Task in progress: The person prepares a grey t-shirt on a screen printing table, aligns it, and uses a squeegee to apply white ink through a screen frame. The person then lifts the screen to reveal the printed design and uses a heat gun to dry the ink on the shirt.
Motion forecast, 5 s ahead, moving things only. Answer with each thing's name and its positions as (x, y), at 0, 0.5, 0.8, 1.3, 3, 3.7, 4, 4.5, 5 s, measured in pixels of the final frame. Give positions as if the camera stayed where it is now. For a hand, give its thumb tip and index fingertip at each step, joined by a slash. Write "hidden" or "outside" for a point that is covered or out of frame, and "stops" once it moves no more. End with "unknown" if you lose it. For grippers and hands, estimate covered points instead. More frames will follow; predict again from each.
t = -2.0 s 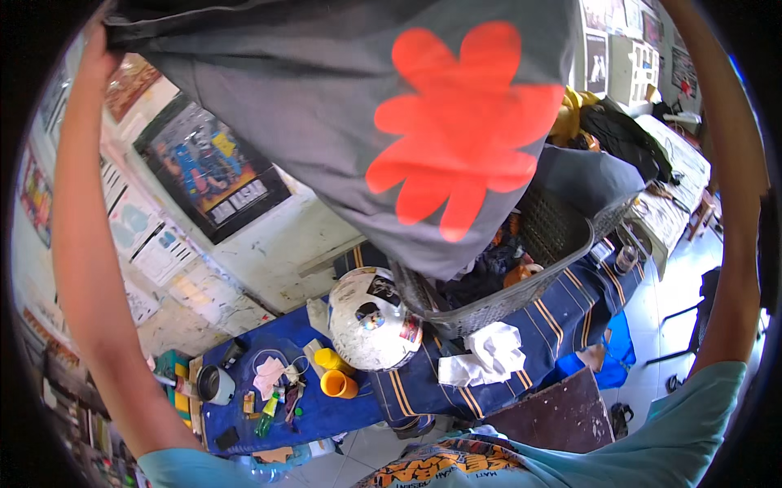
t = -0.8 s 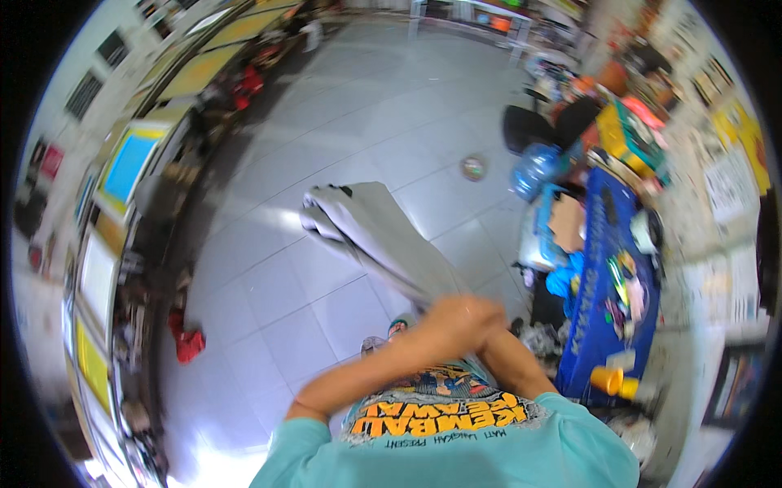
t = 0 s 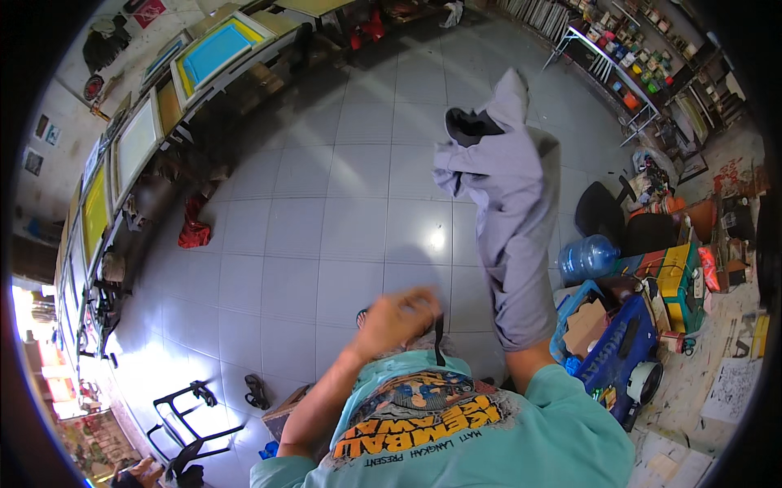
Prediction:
grey t-shirt with red flower print: (507, 201) (488, 233) (429, 233) (429, 227) (373, 189) (394, 167) (400, 129) (421, 85) (401, 39)
left hand: (432, 314)/(434, 288) (381, 205)/(382, 207) (250, 192)/(262, 181) (226, 236)/(242, 236) (281, 223)/(313, 254) (347, 186)/(361, 185) (366, 126)/(380, 116) (387, 87)/(393, 90) (394, 39)/(404, 49)
right hand: (479, 213)/(471, 209) (486, 188)/(481, 183) (483, 183)/(479, 179) (499, 116)/(497, 113) (367, 171)/(376, 160) (356, 128)/(370, 108) (374, 119)/(379, 103) (398, 75)/(393, 68) (396, 19)/(389, 23)

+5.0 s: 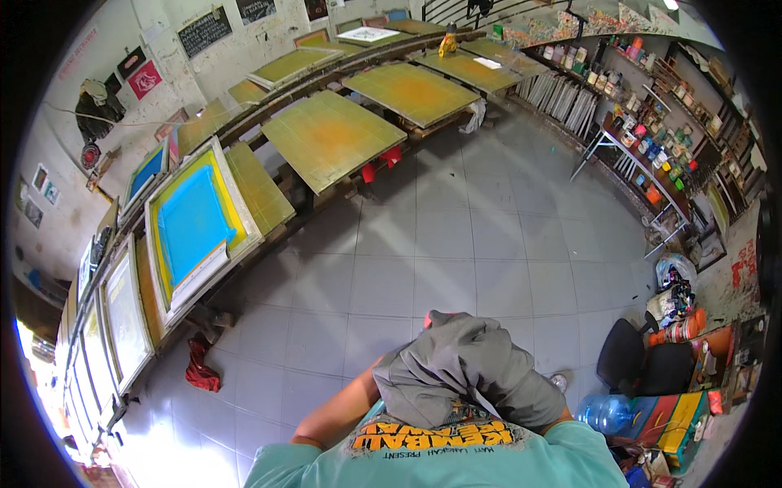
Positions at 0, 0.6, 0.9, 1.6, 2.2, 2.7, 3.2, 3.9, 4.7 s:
grey t-shirt with red flower print: (462, 368) (457, 222) (434, 229) (351, 249) (485, 358) (529, 425) (520, 364) (486, 307) (524, 176)
left hand: (451, 361)/(460, 352) (282, 135)/(293, 140) (192, 166)/(195, 166) (257, 266)/(280, 288) unknown
right hand: (458, 329)/(446, 331) (528, 229)/(514, 242) (530, 250)/(518, 263) (372, 274)/(369, 278) (379, 315)/(378, 328) (451, 319)/(442, 324) (430, 326)/(433, 330) (489, 285)/(480, 287) (529, 70)/(534, 76)

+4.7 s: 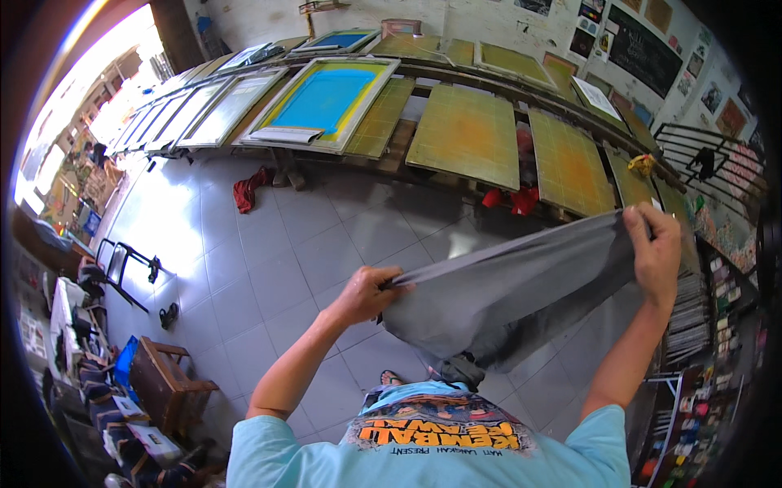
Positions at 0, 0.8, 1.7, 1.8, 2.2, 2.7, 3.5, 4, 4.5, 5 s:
grey t-shirt with red flower print: (507, 299) (393, 208) (486, 239) (489, 230) (463, 231) (456, 211) (456, 205) (462, 177) (458, 159) (460, 167)
left hand: (410, 285)/(395, 286) (214, 80)/(239, 76) (286, 143)/(284, 161) (318, 135)/(298, 151) (388, 193)/(372, 185) (390, 171)/(387, 177) (395, 158)/(399, 167) (419, 115)/(408, 121) (415, 88)/(409, 86) (423, 87)/(414, 82)
right hand: (625, 209)/(632, 225) (531, 350)/(548, 320) (682, 269)/(678, 273) (678, 260)/(677, 264) (561, 245)/(566, 249) (534, 218)/(534, 224) (532, 185)/(529, 190) (530, 148)/(533, 154) (522, 105)/(525, 111) (518, 106)/(521, 109)

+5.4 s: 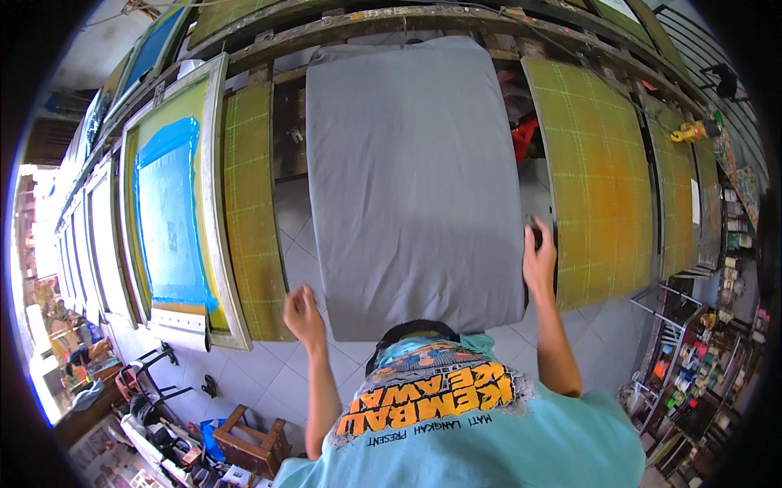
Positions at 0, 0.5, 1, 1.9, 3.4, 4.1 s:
grey t-shirt with red flower print: (415, 189) (419, 188) (417, 187) (422, 223) (428, 191) (420, 188)
left hand: (307, 283)/(306, 283) (322, 292)/(335, 292) (317, 303)/(324, 308) (378, 338)/(370, 346) (326, 302)/(337, 318) (338, 289)/(340, 286)
right hand: (529, 227)/(535, 218) (527, 288)/(516, 284) (531, 269)/(522, 266) (492, 333)/(487, 338) (516, 290)/(510, 302) (510, 261)/(514, 250)

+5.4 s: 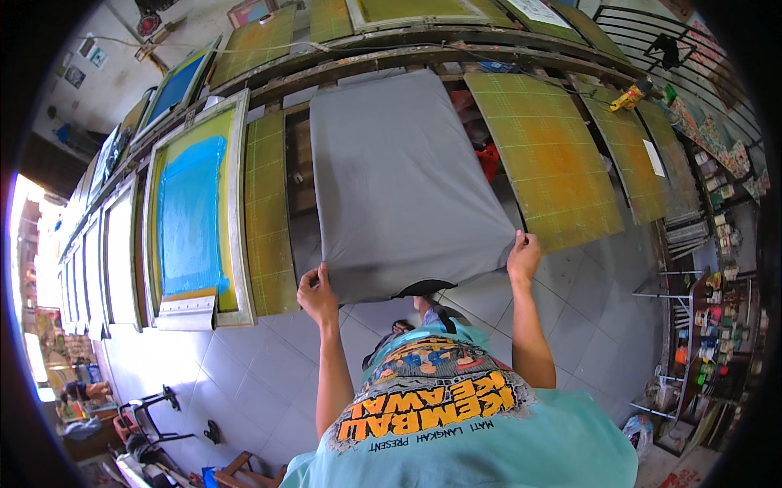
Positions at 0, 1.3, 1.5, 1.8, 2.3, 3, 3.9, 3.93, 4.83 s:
left hand: (322, 263)/(320, 272) (379, 301)/(373, 292) (375, 293)/(370, 286) (379, 313)/(375, 313) (373, 302)/(375, 305) (336, 258)/(343, 271) (308, 106)/(307, 113) (307, 103)/(306, 109) (317, 210)/(323, 215)
right hand: (518, 230)/(519, 237) (473, 275)/(470, 275) (468, 276)/(466, 279) (473, 295)/(473, 302) (476, 280)/(477, 281) (483, 229)/(489, 224) (433, 77)/(436, 80) (436, 75)/(438, 78) (457, 190)/(448, 199)

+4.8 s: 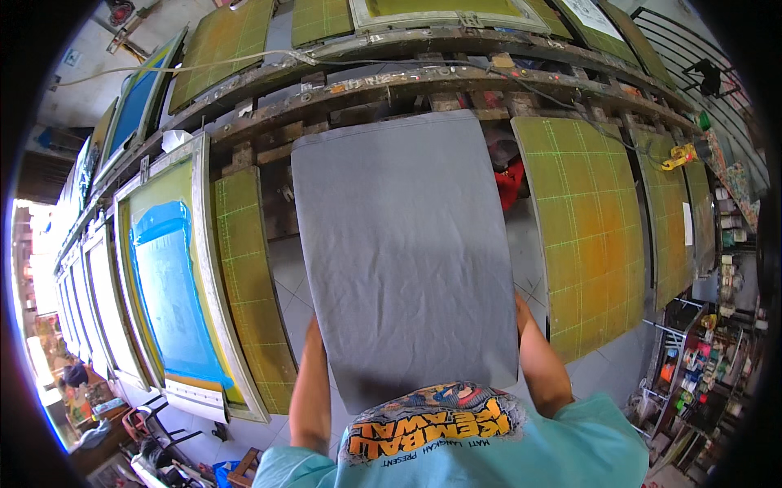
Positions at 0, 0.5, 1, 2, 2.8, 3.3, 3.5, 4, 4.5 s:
grey t-shirt with red flower print: (406, 254) (409, 259) (407, 265) (407, 265) (408, 271) (412, 267) (408, 283) (411, 275) (404, 279)
left hand: (314, 276)/(320, 273) (326, 298)/(341, 297) (411, 239)/(382, 195) (414, 402)/(384, 386) (451, 372)/(420, 351) (444, 367)/(423, 348) (443, 378)/(430, 362) (440, 378)/(441, 372) (435, 386)/(435, 389)
right hand: (480, 274)/(468, 276) (503, 265)/(496, 265) (424, 210)/(427, 161) (395, 376)/(352, 347) (402, 349)/(367, 323) (466, 373)/(437, 350) (454, 220)/(439, 181) (496, 330)/(467, 301) (443, 111)/(444, 91)

